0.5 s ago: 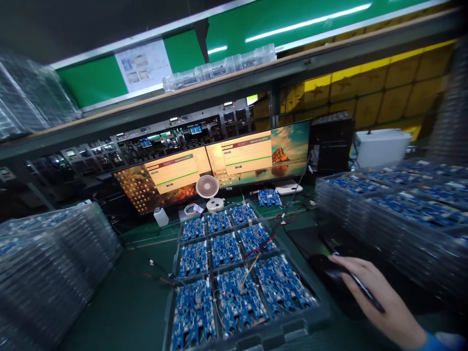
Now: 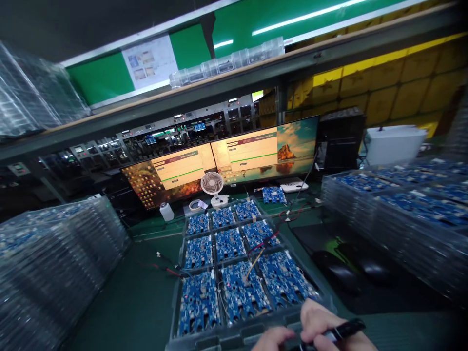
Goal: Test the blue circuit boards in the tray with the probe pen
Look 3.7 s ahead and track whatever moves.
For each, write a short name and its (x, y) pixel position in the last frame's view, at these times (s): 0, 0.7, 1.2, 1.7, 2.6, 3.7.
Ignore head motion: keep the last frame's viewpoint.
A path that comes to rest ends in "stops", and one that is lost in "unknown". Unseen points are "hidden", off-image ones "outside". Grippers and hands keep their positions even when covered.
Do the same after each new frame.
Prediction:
black probe pen: (334, 279) (291, 274) (267, 269) (266, 273) (266, 274) (214, 275)

